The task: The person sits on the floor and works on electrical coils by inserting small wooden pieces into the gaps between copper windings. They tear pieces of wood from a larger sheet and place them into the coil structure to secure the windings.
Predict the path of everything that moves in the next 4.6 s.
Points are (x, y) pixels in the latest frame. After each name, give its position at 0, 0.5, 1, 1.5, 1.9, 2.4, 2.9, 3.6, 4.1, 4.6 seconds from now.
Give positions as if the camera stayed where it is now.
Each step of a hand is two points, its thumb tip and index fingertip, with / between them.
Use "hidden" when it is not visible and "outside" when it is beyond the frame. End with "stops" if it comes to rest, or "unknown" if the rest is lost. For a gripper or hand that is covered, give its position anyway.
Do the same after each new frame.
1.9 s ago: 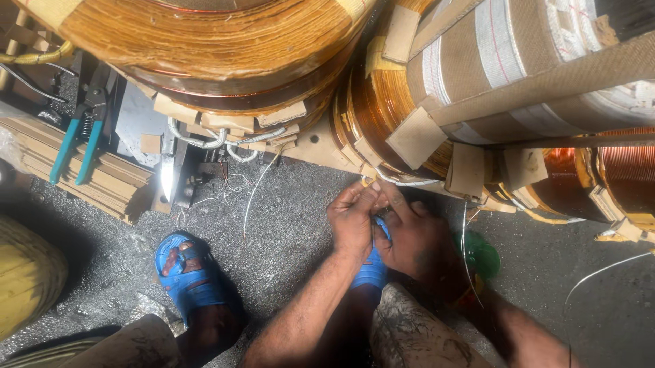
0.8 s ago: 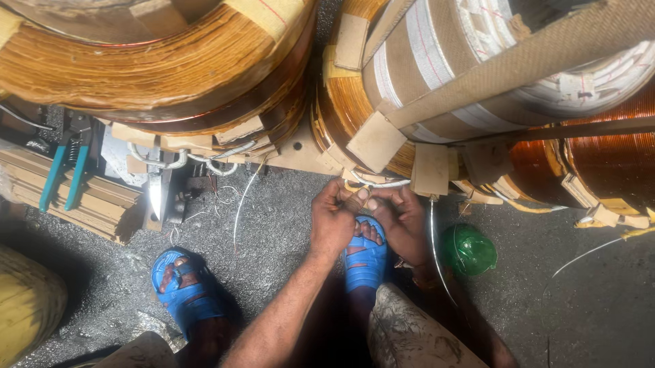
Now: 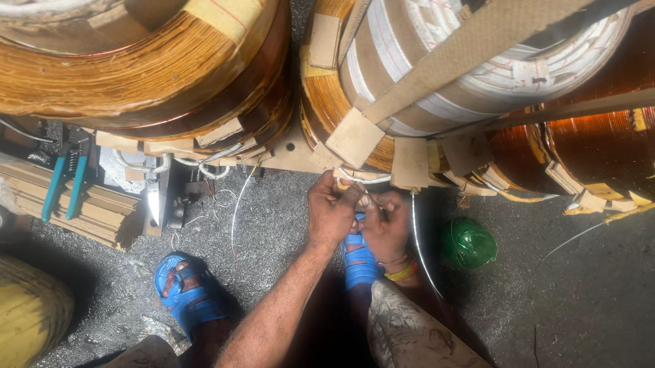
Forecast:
small tan paper wrap: (351, 189) (349, 184) (352, 182) (355, 180) (368, 182) (361, 183) (361, 183) (345, 179) stops
left hand: (360, 184)/(355, 179) (361, 189)/(357, 178) (369, 179)/(366, 172) (367, 182)/(366, 176) (360, 179)/(368, 177) (352, 176)/(361, 174) (350, 175)/(357, 174) (356, 190)/(355, 175) (358, 188)/(357, 179) (353, 192)/(345, 179)
right hand: (364, 199)/(372, 197) (429, 272)/(435, 255) (467, 266)/(486, 256) (468, 265)/(472, 257) (476, 260)/(488, 246) (368, 202)/(377, 175) (355, 217)/(352, 193) (361, 182)/(358, 167) (359, 219)/(369, 218) (356, 222)/(361, 211)

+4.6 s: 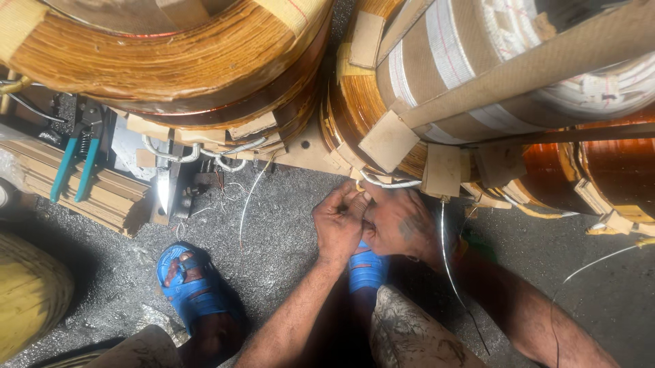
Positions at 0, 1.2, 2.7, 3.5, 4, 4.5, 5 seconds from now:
left hand: (366, 198)/(359, 184) (303, 214)/(315, 229) (290, 358)/(277, 341) unknown
right hand: (367, 228)/(372, 217) (409, 309)/(425, 286) unknown

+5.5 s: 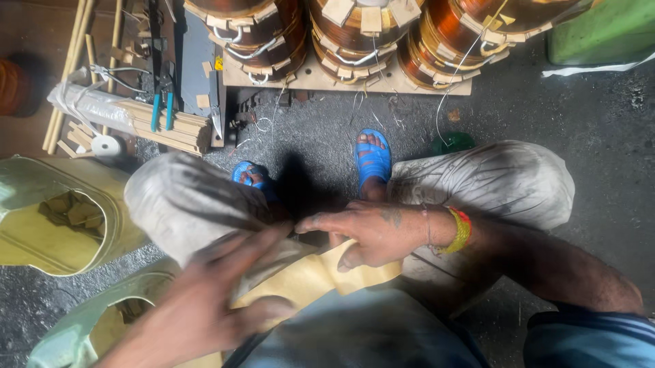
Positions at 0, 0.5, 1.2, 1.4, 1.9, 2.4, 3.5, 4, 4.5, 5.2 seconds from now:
long tan paper strip: (307, 281) (325, 274) (308, 270) (302, 269) (273, 293) hidden (273, 248) (273, 248) hidden hidden
short tan paper strip: hidden hidden hidden hidden (409, 170) (472, 167) (465, 175) (455, 197) (407, 163) (371, 138)
left hand: (270, 311)/(260, 249) (262, 316)/(270, 283) (297, 271)/(292, 239) (297, 251)/(296, 252) (329, 207)/(292, 159) (437, 157)/(444, 159) (442, 170)/(415, 172) (436, 189)/(419, 147) (390, 137)/(390, 123) (330, 149)/(333, 148)
right hand: (348, 269)/(307, 227) (383, 241)/(349, 204) (342, 237)/(341, 177) (357, 211)/(359, 175) (443, 159)/(470, 131) (512, 161)/(539, 132) (503, 173)/(583, 142) (503, 180)/(536, 149) (488, 130)/(477, 121) (385, 130)/(400, 111)

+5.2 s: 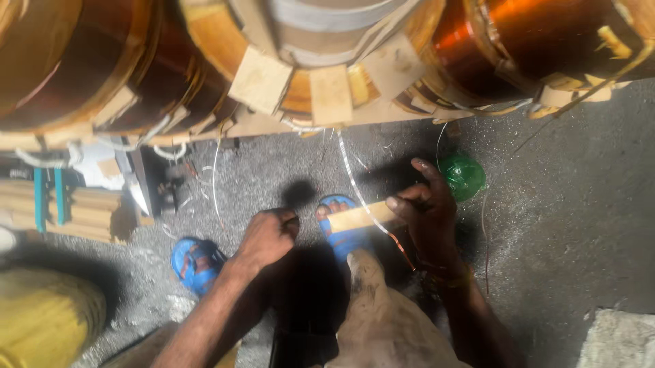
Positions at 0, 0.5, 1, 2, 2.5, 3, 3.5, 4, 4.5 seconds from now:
short tan paper strip: (363, 216) (326, 231) (330, 246) (313, 240) (316, 195) (327, 183) (330, 191) (329, 187) (317, 178)
left hand: (300, 222)/(304, 217) (337, 220)/(343, 217) (336, 222)/(343, 212) (308, 210)/(321, 201) (312, 176)/(306, 156) (307, 160)/(325, 136) (336, 154)/(340, 140) (332, 158)/(339, 146) (317, 154)/(330, 142)
right hand: (384, 206)/(403, 167) (387, 215)/(392, 184) (345, 221)/(345, 208) (325, 211)/(315, 205) (338, 187)/(343, 164) (339, 168)/(340, 156) (335, 161)/(332, 143) (343, 152)/(339, 141) (332, 166)/(328, 164)

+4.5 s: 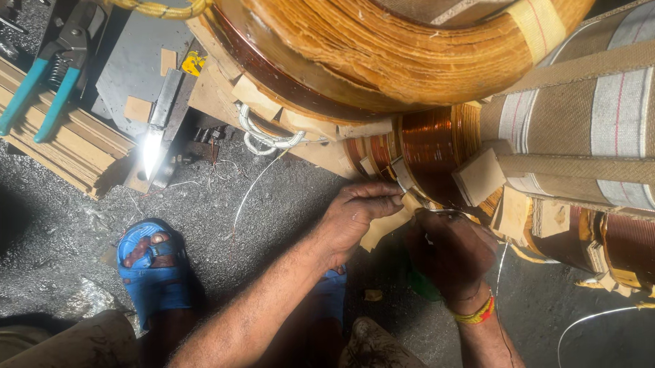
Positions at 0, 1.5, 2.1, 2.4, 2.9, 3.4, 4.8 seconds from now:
short tan paper strip: (389, 222) (394, 203) (404, 202) (397, 215) (429, 195) (420, 214) (423, 208)
left hand: (399, 202)/(406, 194) (408, 206)/(409, 194) (405, 208)/(413, 203) (399, 231)/(404, 231) (404, 201)/(407, 193) (399, 199)/(401, 191) (409, 209)/(408, 207)
right hand: (416, 222)/(421, 221) (413, 212)/(416, 205) (416, 220)/(415, 208) (415, 225)/(414, 200) (433, 215)/(419, 216) (376, 250)/(390, 228) (422, 256)/(432, 240)

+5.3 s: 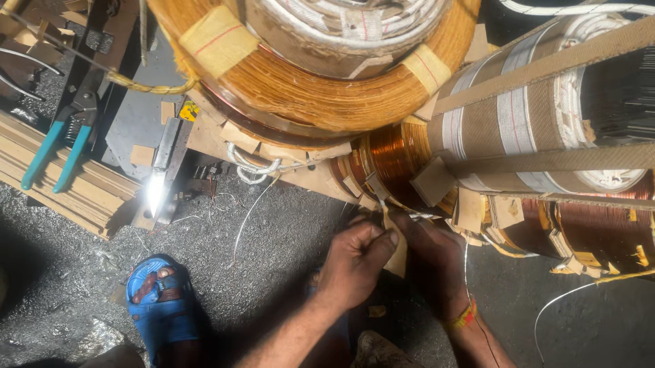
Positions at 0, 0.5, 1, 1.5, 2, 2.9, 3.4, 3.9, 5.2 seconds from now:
short tan paper strip: (395, 245) (424, 225) (417, 231) (395, 215) (407, 240) (419, 221) (399, 217) (413, 220) (390, 214)
left hand: (396, 240)/(384, 257) (399, 229)/(401, 219) (397, 231)/(399, 224) (394, 225)/(396, 215) (403, 239)/(391, 253) (403, 227)/(404, 218) (396, 230)/(398, 217) (403, 221)/(398, 219) (397, 226)/(404, 221)
right hand: (409, 237)/(398, 217) (424, 231)/(409, 243) (383, 275)/(399, 236) (383, 243)/(389, 230) (428, 240)/(419, 221) (405, 276)/(419, 247) (371, 255)/(395, 228) (428, 248)/(437, 232) (393, 275)/(407, 219)

